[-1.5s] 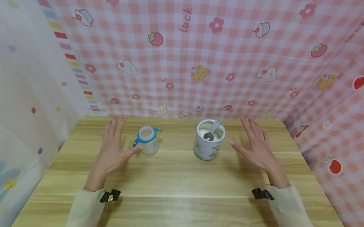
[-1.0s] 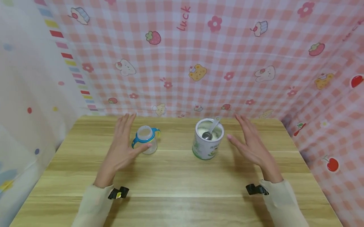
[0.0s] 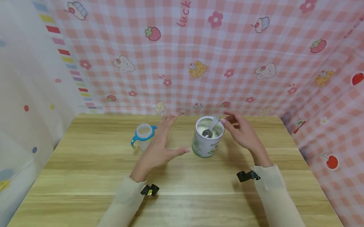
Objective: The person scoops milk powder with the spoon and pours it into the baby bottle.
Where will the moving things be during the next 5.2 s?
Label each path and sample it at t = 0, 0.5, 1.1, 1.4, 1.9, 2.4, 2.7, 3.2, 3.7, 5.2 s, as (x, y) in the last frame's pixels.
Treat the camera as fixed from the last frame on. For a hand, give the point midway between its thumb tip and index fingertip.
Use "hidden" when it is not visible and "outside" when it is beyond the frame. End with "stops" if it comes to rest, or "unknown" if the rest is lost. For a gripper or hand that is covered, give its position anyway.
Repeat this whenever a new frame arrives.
left hand: (182, 131) (191, 131) (202, 130) stops
right hand: (220, 116) (216, 117) (214, 118) (214, 119) (214, 121) (216, 125) (217, 124) (214, 125) (210, 128) (213, 126)

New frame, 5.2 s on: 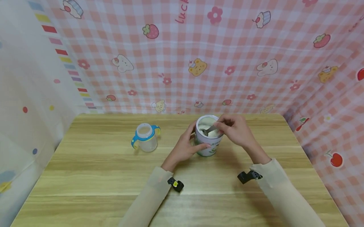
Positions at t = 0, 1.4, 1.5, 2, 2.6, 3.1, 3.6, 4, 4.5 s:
small metal measuring spoon: (211, 129) (215, 125) (215, 126) (217, 123) (217, 124) (218, 124) (219, 124) (217, 122) (211, 118)
left hand: (204, 131) (204, 131) (204, 131) (204, 131) (204, 131) (204, 131) (203, 131) (196, 126) (184, 122)
right hand: (213, 125) (223, 122) (224, 122) (226, 121) (226, 121) (227, 122) (228, 122) (227, 120) (222, 116)

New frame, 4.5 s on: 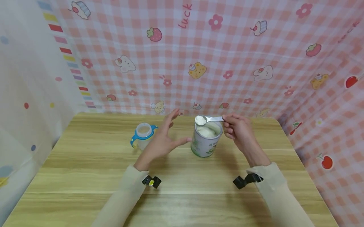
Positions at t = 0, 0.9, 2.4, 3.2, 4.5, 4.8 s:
small metal measuring spoon: (209, 119) (188, 114) (154, 120) (151, 127) (149, 129) (149, 130)
left hand: (184, 122) (149, 119) (145, 132) stops
right hand: (220, 118) (201, 113) (164, 118) (160, 123) (154, 130) (154, 133)

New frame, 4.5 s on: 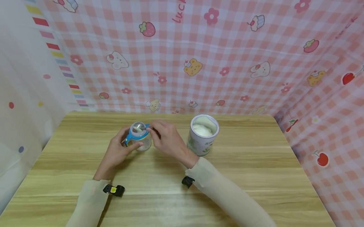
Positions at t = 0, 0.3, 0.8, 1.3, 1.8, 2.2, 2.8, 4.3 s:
small metal measuring spoon: (143, 129) (144, 130) (142, 130) (142, 129) (144, 128) (144, 128) (146, 125) (181, 115)
right hand: (149, 130) (148, 132) (151, 135) (152, 135) (153, 133) (153, 128) (157, 123) (193, 115)

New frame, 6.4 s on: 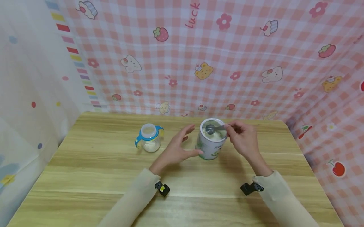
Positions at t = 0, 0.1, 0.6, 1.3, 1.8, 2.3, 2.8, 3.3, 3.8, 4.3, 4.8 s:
small metal measuring spoon: (217, 129) (217, 129) (216, 128) (212, 129) (211, 133) (211, 134) (212, 134) (214, 133) (217, 131) (218, 129) (220, 128)
left hand: (197, 137) (199, 137) (204, 136) stops
right hand: (223, 126) (221, 127) (219, 127) (212, 127) (212, 130) (213, 131) (215, 130) (219, 128) (224, 127) (227, 126) (230, 126)

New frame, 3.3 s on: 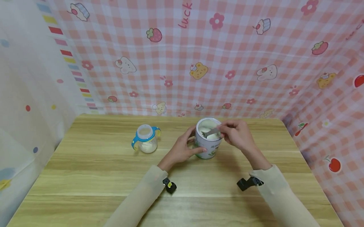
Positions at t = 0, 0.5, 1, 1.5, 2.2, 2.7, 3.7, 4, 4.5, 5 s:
small metal measuring spoon: (210, 132) (213, 131) (214, 129) (216, 128) (217, 126) (214, 125) (195, 122) (188, 121) (177, 121) (164, 122)
left hand: (202, 135) (202, 136) (202, 136) (202, 136) (199, 133) (191, 128) (164, 122) (155, 123) (145, 126) (143, 130)
right hand: (215, 127) (220, 126) (223, 126) (226, 125) (228, 124) (226, 123) (209, 121) (201, 120) (190, 120) (177, 120)

